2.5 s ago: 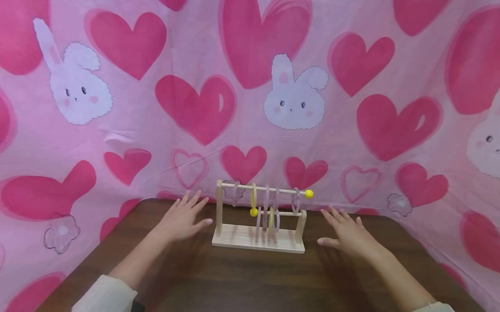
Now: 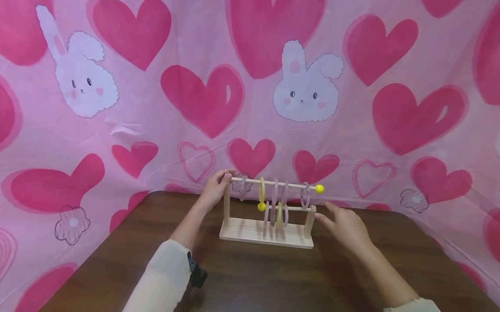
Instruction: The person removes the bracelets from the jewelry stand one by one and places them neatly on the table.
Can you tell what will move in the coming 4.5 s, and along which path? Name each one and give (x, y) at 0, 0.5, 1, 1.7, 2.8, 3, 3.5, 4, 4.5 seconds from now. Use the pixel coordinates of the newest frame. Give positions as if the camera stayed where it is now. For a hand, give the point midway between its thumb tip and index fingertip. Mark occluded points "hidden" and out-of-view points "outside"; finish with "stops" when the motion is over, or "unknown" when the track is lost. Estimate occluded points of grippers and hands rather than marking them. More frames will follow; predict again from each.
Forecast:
dark lilac bangle: (305, 196) (305, 196) (306, 195) (305, 195) (305, 194) (305, 193) (309, 190) (313, 187) (317, 186)
right hand: (322, 209) (313, 200) (309, 198) (304, 198) (307, 197) (309, 196) (313, 194) (316, 192) (319, 192)

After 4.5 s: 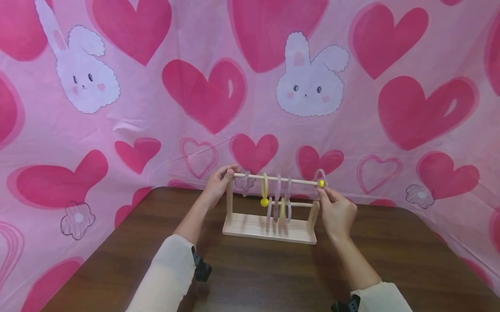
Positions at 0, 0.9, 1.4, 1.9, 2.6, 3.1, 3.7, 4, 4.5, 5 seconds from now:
dark lilac bangle: (320, 182) (328, 183) (334, 179) (319, 178) (299, 189) (291, 195) (278, 205) (271, 210) (259, 225) (247, 250)
right hand: (323, 188) (332, 190) (339, 186) (328, 187) (307, 194) (299, 199) (288, 208) (281, 214) (268, 228) (255, 249)

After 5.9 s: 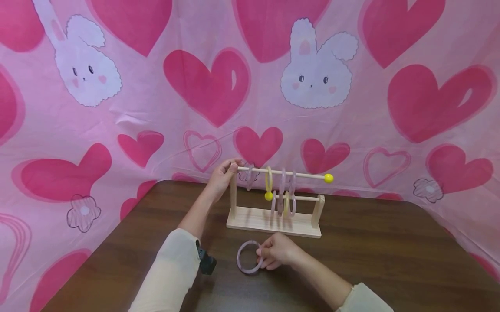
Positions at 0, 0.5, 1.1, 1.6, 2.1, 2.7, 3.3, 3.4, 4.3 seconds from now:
right hand: (256, 259) (259, 258) (263, 259) (265, 259) (267, 255) (270, 243) (272, 229) (271, 226) (288, 196)

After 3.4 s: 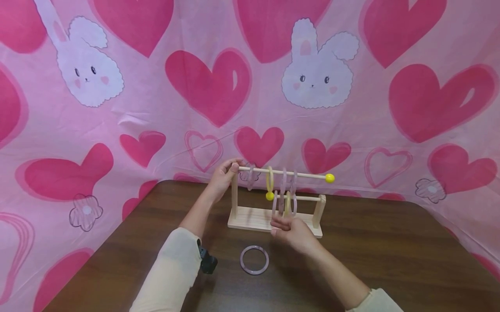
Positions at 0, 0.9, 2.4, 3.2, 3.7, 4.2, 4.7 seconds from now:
right hand: (272, 226) (288, 196) (294, 189) (298, 188) (298, 186) (301, 185) (304, 185)

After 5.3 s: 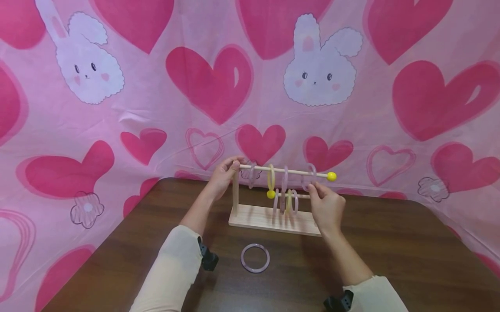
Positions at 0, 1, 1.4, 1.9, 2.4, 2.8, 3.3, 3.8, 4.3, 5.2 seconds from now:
pale lilac bangle: (309, 178) (322, 177) (329, 178) (333, 179) (338, 177) (344, 173) (337, 171) (328, 176) (317, 183) (302, 200)
right hand: (313, 184) (325, 183) (332, 183) (336, 184) (344, 183) (346, 181) (341, 179) (336, 184) (328, 189) (311, 204)

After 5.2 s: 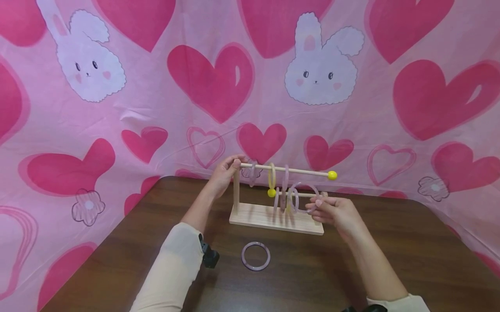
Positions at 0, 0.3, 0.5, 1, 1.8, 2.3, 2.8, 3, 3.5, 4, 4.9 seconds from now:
pale lilac bangle: (303, 198) (299, 206) (298, 210) (295, 224) (292, 240) (291, 246) (290, 249) (290, 250) (290, 254) (290, 257) (289, 259)
right hand: (312, 203) (311, 210) (310, 213) (305, 225) (302, 240) (301, 246) (301, 249) (300, 250) (300, 253) (304, 254) (303, 256)

